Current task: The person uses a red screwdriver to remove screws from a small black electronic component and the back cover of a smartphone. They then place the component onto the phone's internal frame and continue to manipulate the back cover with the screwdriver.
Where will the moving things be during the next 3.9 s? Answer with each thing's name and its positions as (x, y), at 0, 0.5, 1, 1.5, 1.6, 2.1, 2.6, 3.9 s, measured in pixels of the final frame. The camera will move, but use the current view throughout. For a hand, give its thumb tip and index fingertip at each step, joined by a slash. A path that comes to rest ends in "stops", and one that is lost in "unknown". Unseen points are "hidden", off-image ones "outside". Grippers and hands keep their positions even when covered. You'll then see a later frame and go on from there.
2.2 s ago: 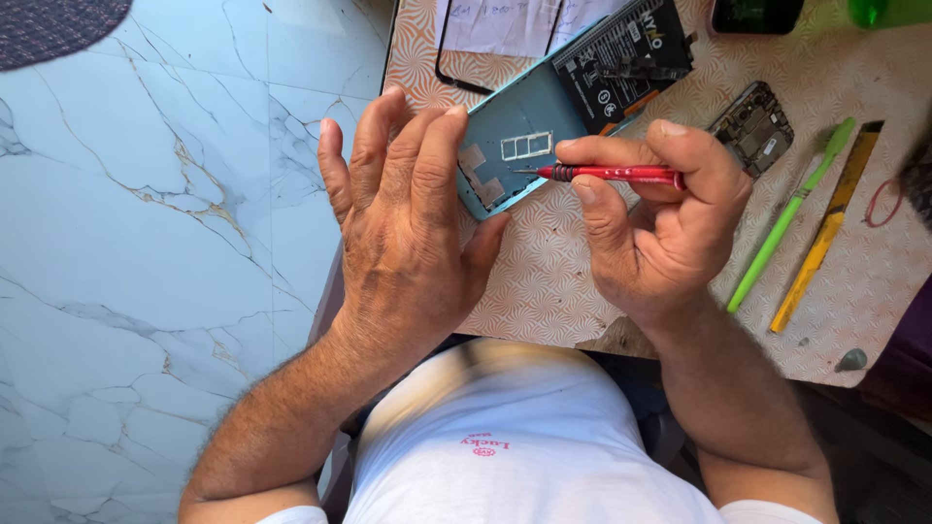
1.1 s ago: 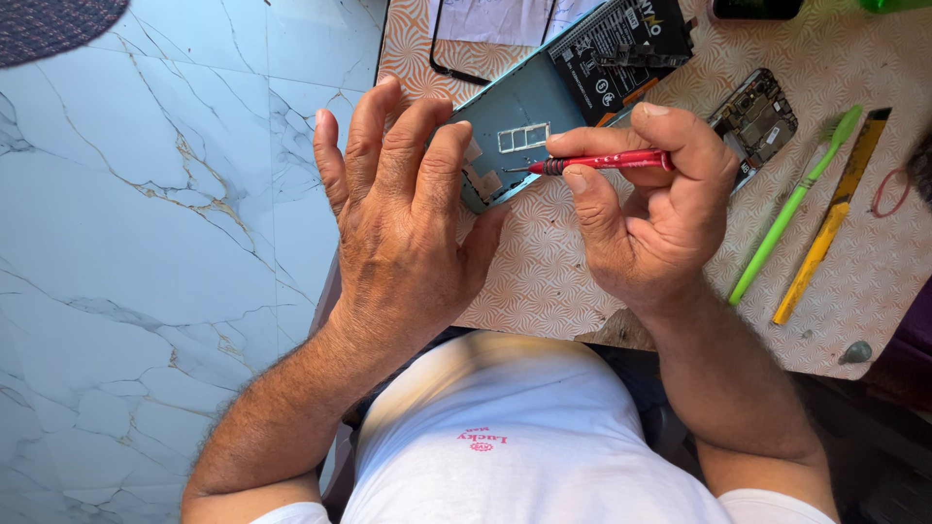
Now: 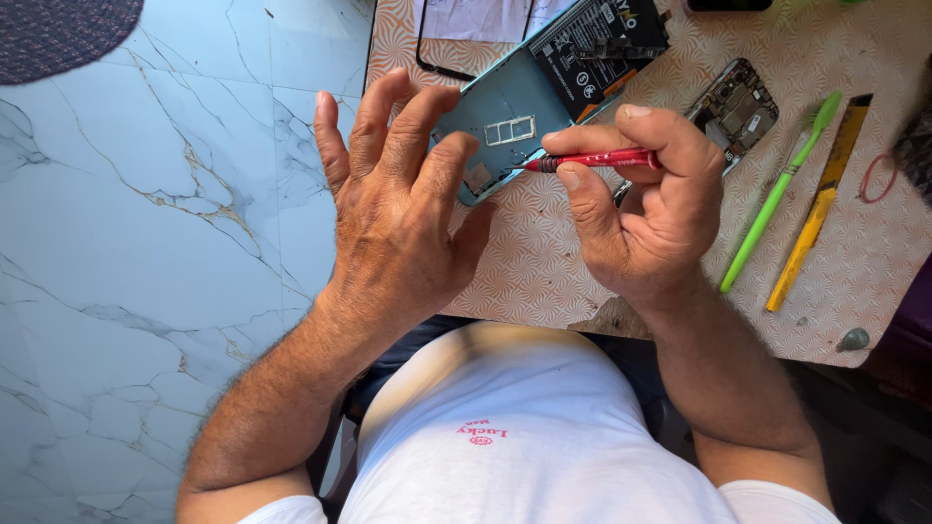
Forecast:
red screwdriver: (590, 160) (592, 160) (582, 164) (607, 162) (612, 162) (637, 158) (740, 157) (677, 367)
left hand: (488, 208)/(469, 147) (490, 204)/(469, 147) (489, 203)/(467, 146) (483, 200)/(468, 152) (478, 191)/(471, 159) (494, 205)/(474, 147) (495, 218)/(460, 154) (672, 354)/(616, 343)
right hand: (566, 168)/(634, 118) (570, 166)/(635, 119) (565, 170)/(626, 125) (586, 166)/(661, 123) (592, 167)/(663, 125) (609, 170)/(612, 160) (826, 128)/(727, 167) (674, 380)/(705, 376)

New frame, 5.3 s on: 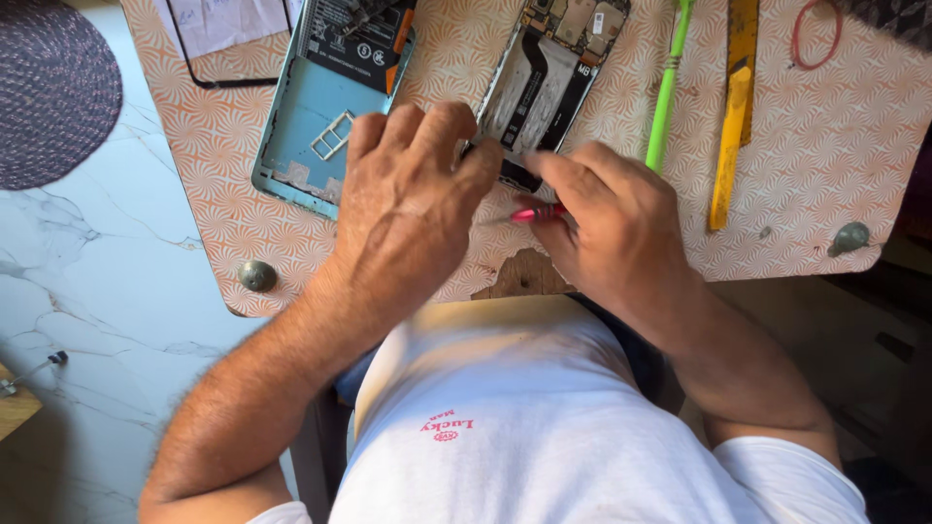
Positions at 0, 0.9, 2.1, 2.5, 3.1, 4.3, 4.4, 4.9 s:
red screwdriver: (548, 213) (521, 202) (535, 196) (540, 197) (565, 272) (553, 213) (559, 223) (580, 226)
small black speaker module: (515, 176) (513, 170) (518, 169) (518, 171) (511, 185) (496, 212) (497, 213) (502, 241)
left hand: (460, 177)/(489, 150) (484, 175)/(484, 150) (484, 164)/(484, 141) (486, 165)/(489, 147) (515, 224)/(510, 164) (479, 221)/(499, 148) (480, 223)/(499, 152) (479, 242)/(521, 178)
right hand: (536, 209)/(534, 162) (522, 189)/(514, 161) (521, 179)/(532, 161) (522, 183)/(532, 168) (537, 211)/(556, 212) (568, 230)/(569, 199) (570, 238)/(572, 209) (587, 240)/(603, 225)

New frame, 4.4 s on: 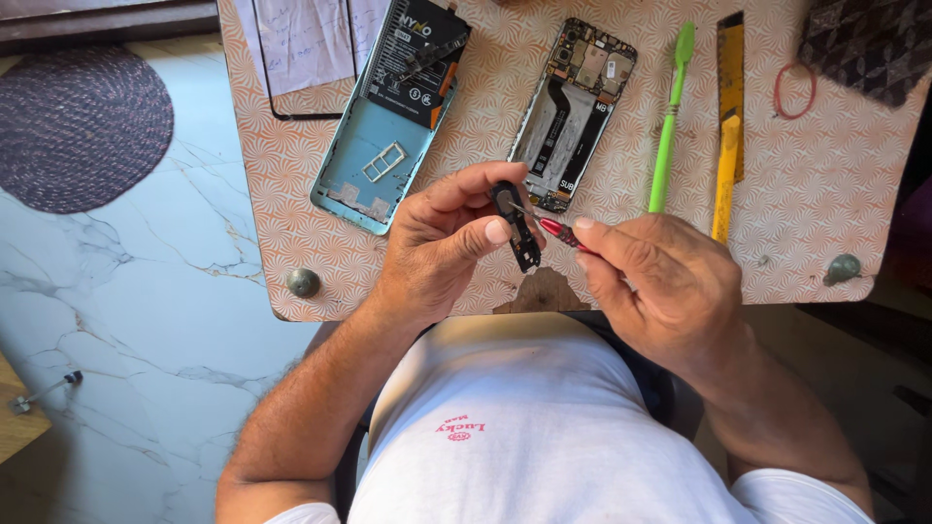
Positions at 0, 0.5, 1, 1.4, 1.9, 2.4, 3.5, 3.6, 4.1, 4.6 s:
red screwdriver: (571, 236) (589, 238) (612, 225) (608, 237) (618, 214) (602, 224) (624, 227) (634, 213) (628, 215) (620, 211)
small black speaker module: (515, 227) (520, 251) (527, 282) (526, 286) (524, 276) (525, 271) (526, 265) stops
left hand: (501, 234)/(519, 174) (500, 248)/(537, 196) (511, 273)/(561, 236) (512, 274)/(562, 234) (507, 262)/(553, 223) (507, 257)/(553, 222) (508, 250)/(550, 217) stops
right hand: (581, 251)/(582, 222) (596, 251)/(610, 236) (626, 224)/(627, 212) (619, 227)/(621, 236) (640, 196)/(639, 203) (619, 224)/(618, 209) (632, 224)/(640, 230) (645, 200)/(648, 214) (645, 205)/(642, 213) (637, 200)/(635, 209)

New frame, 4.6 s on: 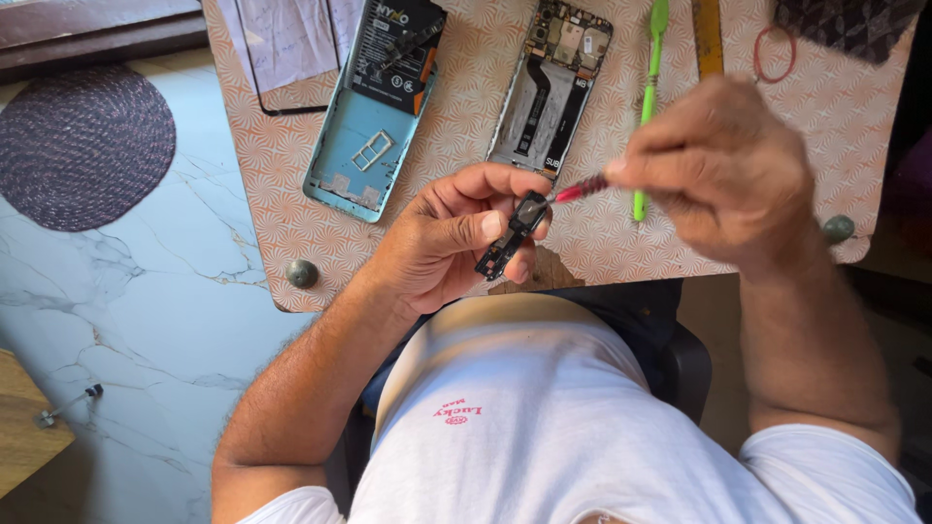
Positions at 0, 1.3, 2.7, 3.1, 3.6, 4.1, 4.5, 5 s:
red screwdriver: (600, 182) (576, 177) (576, 190) (583, 198) (588, 183) (594, 183) (585, 196) (587, 190)
left hand: (494, 221)/(532, 188) (487, 225)/(524, 172) (493, 227)/(523, 175) (491, 224)/(518, 165) (485, 221)/(522, 171) (488, 225)/(528, 181) (493, 221)/(529, 187) (496, 233)/(537, 193)
right hand: (617, 170)/(614, 177) (598, 172)/(589, 175) (611, 177)/(585, 177) (592, 211)/(580, 186) (607, 183)/(610, 186) (620, 170)/(617, 183) (594, 193)/(594, 188) (596, 198)/(591, 177)

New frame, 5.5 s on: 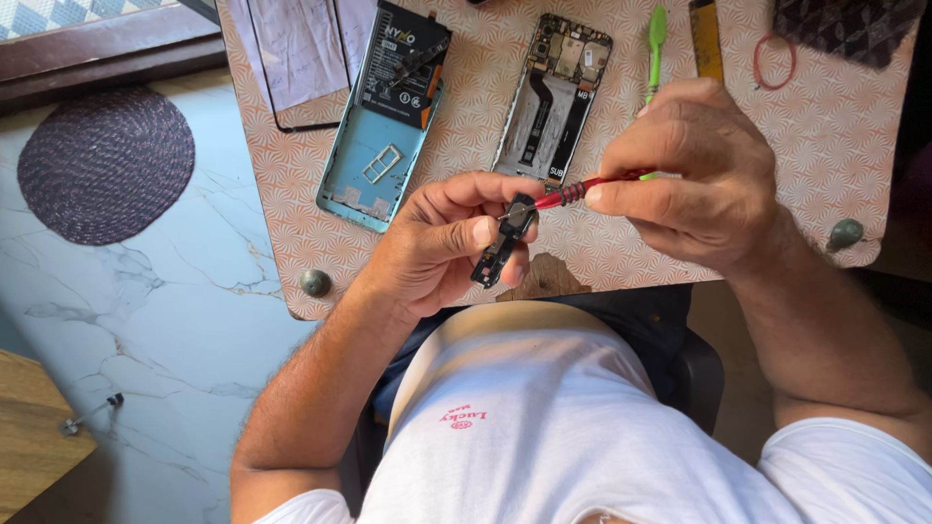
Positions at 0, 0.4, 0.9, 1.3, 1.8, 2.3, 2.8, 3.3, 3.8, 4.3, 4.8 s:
right hand: (591, 197)/(596, 201) (608, 194)/(605, 203) (596, 192)/(592, 205) (606, 184)/(596, 181) (598, 200)/(588, 176) (595, 189)/(591, 169) (587, 186)/(594, 185) (583, 176)/(597, 185) (594, 171)/(605, 173) (604, 188)/(599, 194) (611, 176)/(591, 158)

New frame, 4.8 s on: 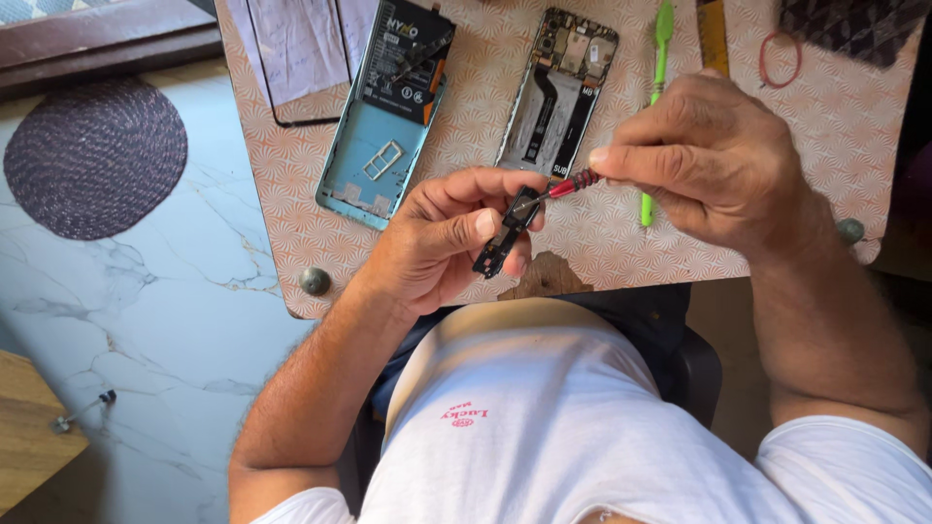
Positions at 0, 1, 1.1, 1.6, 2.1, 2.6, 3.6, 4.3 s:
red screwdriver: (590, 178) (610, 168) (599, 194) (610, 170) (588, 184) (592, 181) (597, 187) (580, 185)
right hand: (617, 175)/(598, 158) (621, 175)/(619, 153) (620, 208)/(621, 180) (616, 154)/(625, 170) (601, 192)/(602, 165) (611, 179)/(603, 157) (613, 222)/(614, 171) (618, 183)/(606, 181)

